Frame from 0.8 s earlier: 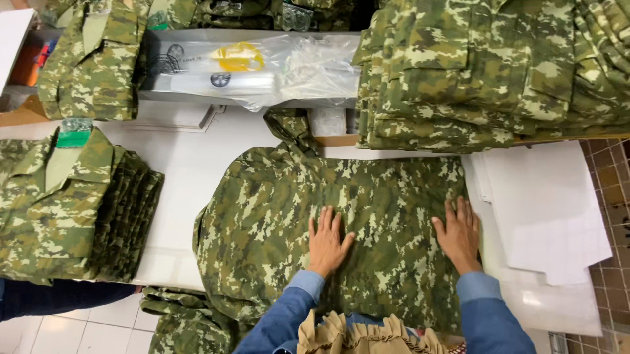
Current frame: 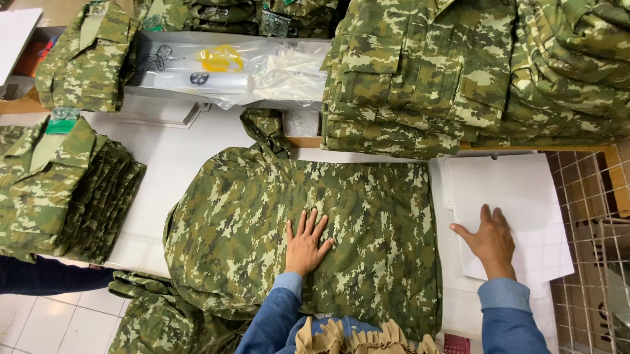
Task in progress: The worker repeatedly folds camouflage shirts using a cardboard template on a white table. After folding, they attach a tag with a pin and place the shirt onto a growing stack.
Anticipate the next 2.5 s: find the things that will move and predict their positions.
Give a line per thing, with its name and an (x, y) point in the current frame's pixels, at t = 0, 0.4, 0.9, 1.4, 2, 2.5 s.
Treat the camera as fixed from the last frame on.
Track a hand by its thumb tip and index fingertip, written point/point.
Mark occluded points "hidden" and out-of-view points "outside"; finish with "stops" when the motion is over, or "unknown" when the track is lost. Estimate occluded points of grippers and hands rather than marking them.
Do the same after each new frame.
white cardboard folding template: (509, 216) (511, 217) (344, 239) (250, 241) (308, 163) (254, 204)
left hand: (335, 244)/(327, 222) (334, 246)/(326, 220) (290, 216)/(290, 219) (196, 223)/(214, 217) (102, 214)/(127, 195) (162, 235)/(174, 230)
right hand: (454, 228)/(487, 211) (485, 229)/(481, 232) (375, 295)/(342, 279) (296, 277)/(320, 241) (308, 193)/(323, 170) (333, 231)/(315, 219)

